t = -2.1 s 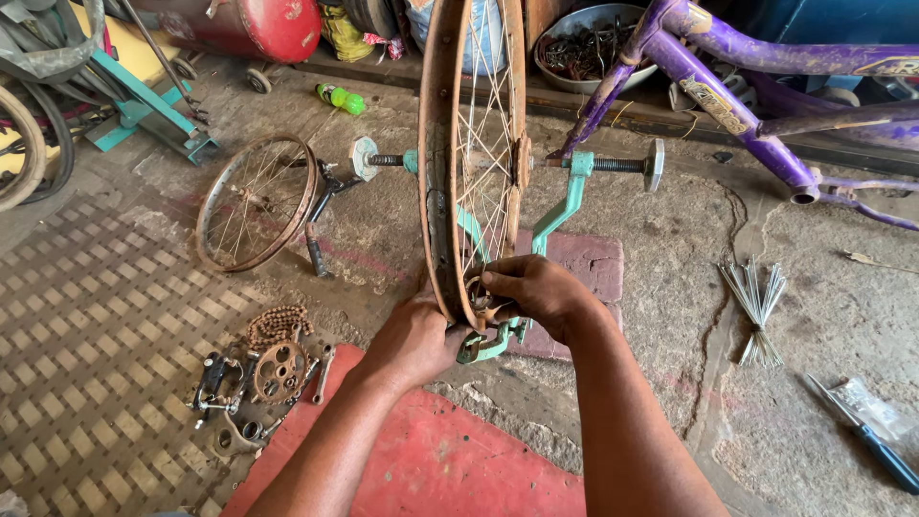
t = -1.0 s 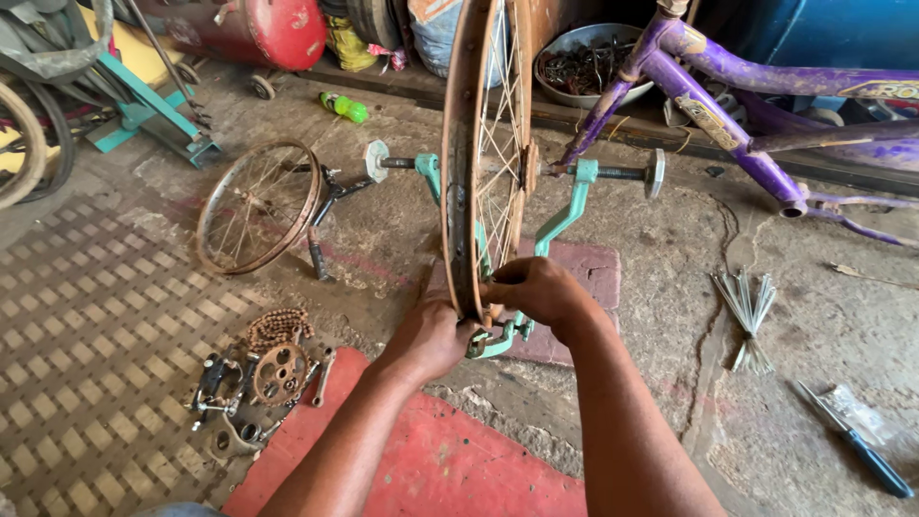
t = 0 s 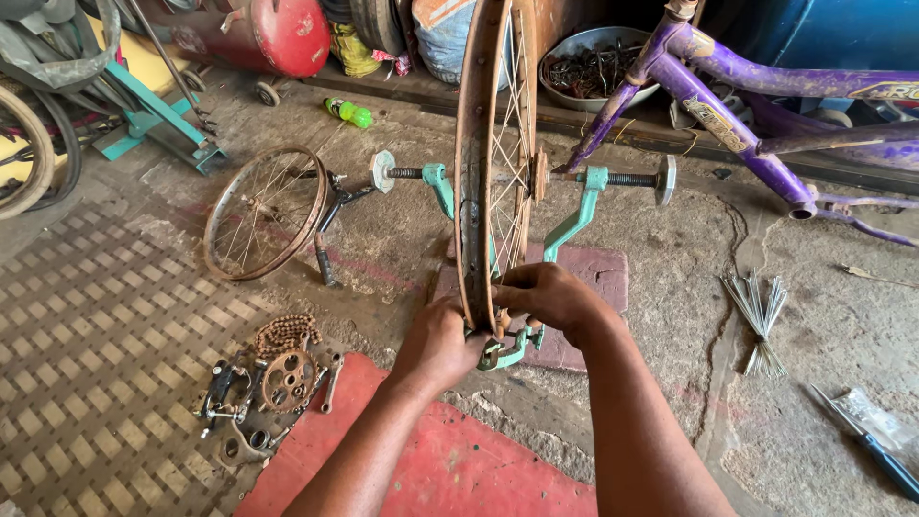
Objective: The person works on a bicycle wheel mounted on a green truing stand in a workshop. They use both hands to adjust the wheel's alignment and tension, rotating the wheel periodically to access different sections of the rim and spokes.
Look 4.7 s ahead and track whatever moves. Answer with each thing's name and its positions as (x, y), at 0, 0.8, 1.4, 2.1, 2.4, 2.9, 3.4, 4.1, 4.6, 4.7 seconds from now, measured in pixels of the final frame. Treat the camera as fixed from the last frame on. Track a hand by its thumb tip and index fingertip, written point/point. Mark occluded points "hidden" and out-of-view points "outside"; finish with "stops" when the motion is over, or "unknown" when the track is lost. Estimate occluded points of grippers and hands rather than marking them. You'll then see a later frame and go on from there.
left hand: (502, 325)/(497, 311) (487, 332)/(492, 321) (488, 335)/(487, 330) (479, 336)/(489, 328) (480, 336)/(480, 326) (483, 337)/(485, 332) (485, 338)/(489, 328) (485, 342)/(486, 332) (487, 337)/(481, 331) (485, 339)/(475, 330)
right hand: (492, 293)/(496, 292) (500, 310)/(495, 296) (490, 292)/(513, 298) (510, 295)/(509, 277) (503, 308)/(506, 289) (506, 288)/(504, 276) (496, 293)/(501, 292) (491, 297)/(505, 294) (498, 304)/(494, 294) (500, 311)/(491, 291)

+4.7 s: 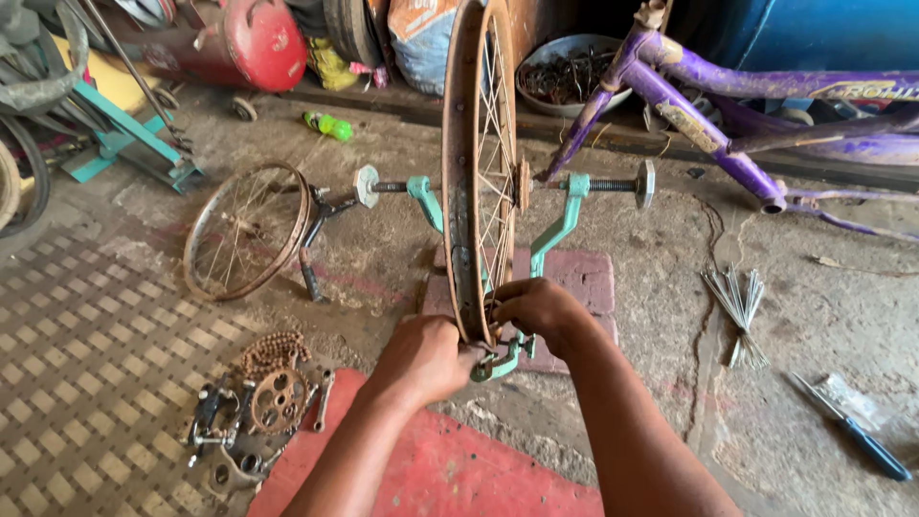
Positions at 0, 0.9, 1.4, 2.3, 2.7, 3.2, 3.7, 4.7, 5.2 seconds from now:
left hand: (483, 347)/(472, 339) (486, 347)/(494, 331) (489, 339)/(485, 340) (492, 342)/(492, 331) (488, 337)/(498, 330) (489, 341)/(491, 340) (484, 344)/(489, 331) (486, 345)/(487, 334) (481, 347)/(478, 345)
right hand: (495, 318)/(485, 298) (499, 297)/(495, 295) (484, 301)/(507, 304) (493, 318)/(480, 304) (493, 296)/(513, 306) (484, 292)/(516, 302) (503, 305)/(502, 293) (515, 303)/(512, 297) (515, 300)/(514, 308)

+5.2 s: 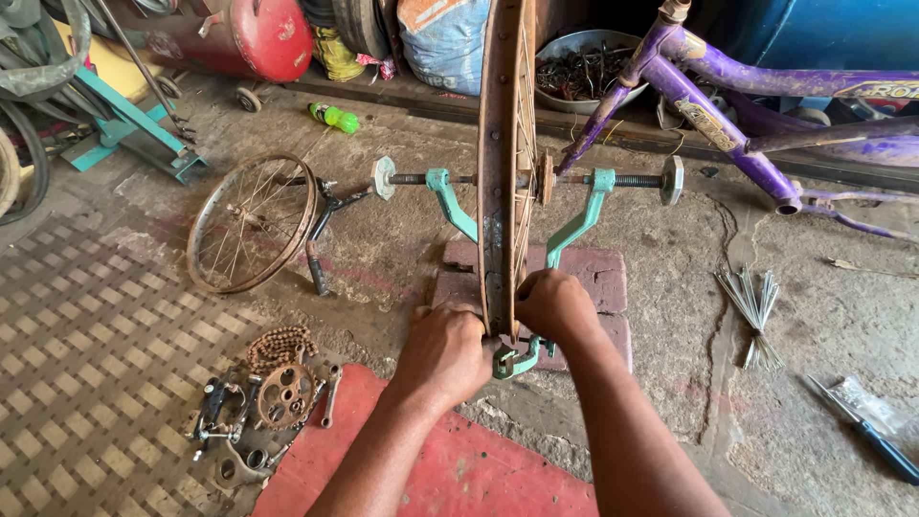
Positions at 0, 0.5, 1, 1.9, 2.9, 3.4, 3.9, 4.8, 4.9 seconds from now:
rusty spoked bicycle wheel with sprocket: (507, 169) (508, 165) (517, 170) (498, 189) (501, 183) (479, 190) (500, 187) stops
left hand: (493, 344)/(489, 342) (495, 342)/(480, 336) (499, 341)/(484, 345) (458, 354)/(458, 339) (468, 308)/(478, 310) (468, 297)/(455, 298) (490, 347)/(485, 347) (489, 353)/(477, 349) (493, 333)/(479, 328)
right hand: (523, 297)/(522, 305) (509, 313)/(502, 297) (534, 298)/(531, 284) (572, 307)/(573, 290) (553, 356)/(558, 342) (549, 356)/(555, 337) (541, 320)/(546, 303) stops

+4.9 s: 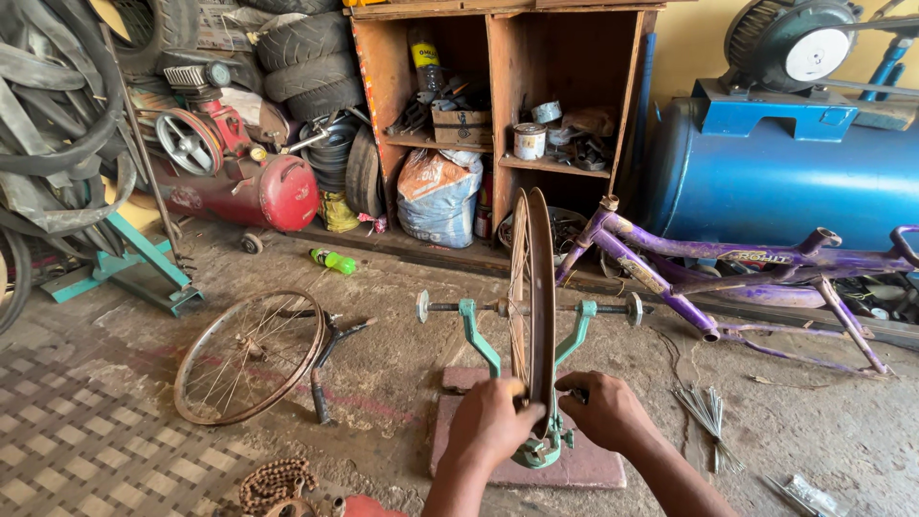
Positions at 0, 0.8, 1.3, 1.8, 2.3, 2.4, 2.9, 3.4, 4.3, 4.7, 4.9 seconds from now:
left hand: (537, 410)/(524, 409) (538, 404)/(527, 414) (541, 399)/(527, 396) (534, 427)/(525, 424) (527, 431)/(522, 430) (525, 434)/(521, 431) (530, 375)/(520, 401) (538, 383)/(526, 390) (536, 379)/(522, 386) (543, 409)/(527, 403) (546, 408)/(527, 401)
right hand: (564, 399)/(563, 388) (566, 401)/(564, 388) (565, 402)/(565, 388) (565, 402)/(565, 389) (565, 404)/(564, 391) (564, 403)/(564, 390) (572, 415)/(567, 408) (569, 432)/(572, 428) (569, 443)/(572, 437) (567, 439)/(566, 424) (571, 437)/(567, 424)

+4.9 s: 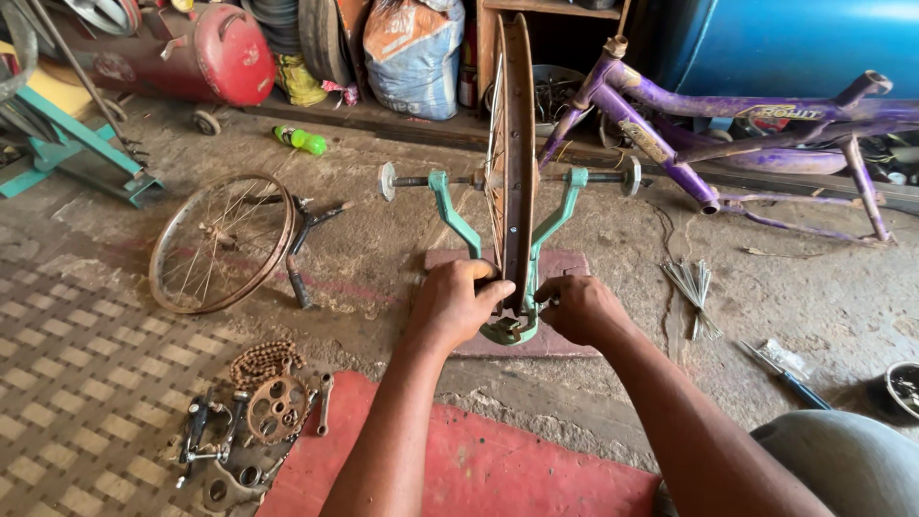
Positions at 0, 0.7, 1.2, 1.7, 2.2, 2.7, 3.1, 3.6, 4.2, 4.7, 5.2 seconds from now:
rusty spoked bicycle wheel with sprocket: (513, 169) (505, 173) (503, 174) (505, 175) (484, 163) (472, 162) stops
small round metal spoke key: hidden hidden hidden (532, 276) (505, 281) (496, 285) stops
left hand: (512, 286)/(493, 280) (488, 324)/(484, 302) (502, 298)/(488, 290) (500, 330)/(484, 303) (498, 310)/(497, 303) (495, 313)/(487, 305) (491, 309)/(487, 294) (493, 310)/(488, 289) (507, 301)/(501, 295) (506, 302)/(493, 282) (509, 297)/(495, 287)
right hand: (542, 313)/(540, 301) (542, 301)/(550, 326) (538, 315)/(552, 327) (535, 280)/(535, 261) (512, 280)/(507, 272) (500, 276)/(490, 274) (499, 280)/(496, 273) (505, 279)/(488, 275) (500, 275)/(487, 275) (502, 283)/(489, 271) (508, 271)/(492, 271)

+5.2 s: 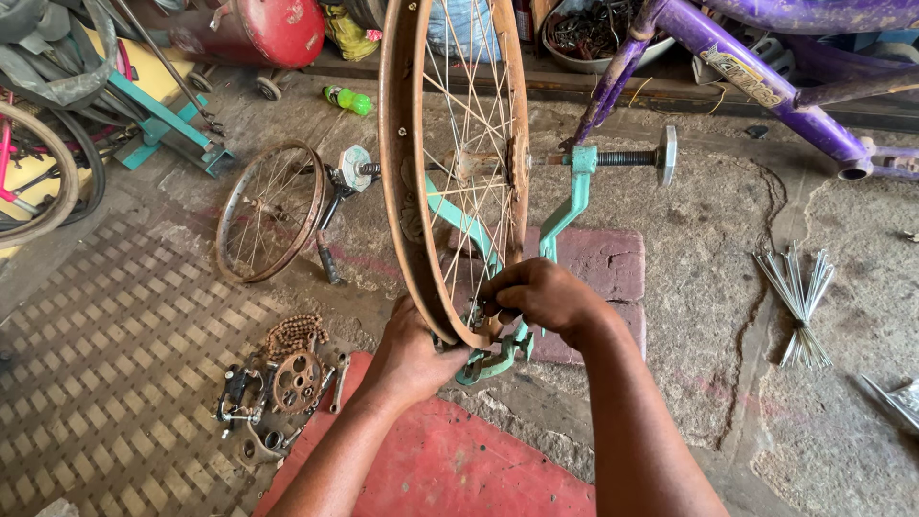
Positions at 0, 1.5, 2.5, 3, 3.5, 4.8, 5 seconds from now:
left hand: (485, 340)/(467, 326) (481, 338)/(466, 324) (488, 341)/(455, 309) (488, 342)/(458, 308) (470, 339)/(470, 318) (483, 336)/(476, 306) (490, 332)/(482, 306)
right hand: (496, 301)/(483, 295) (474, 318)/(477, 298) (480, 318)/(495, 303) (482, 322)/(481, 302) (484, 307)/(488, 293) (482, 316)/(492, 299) (482, 316)/(479, 303)

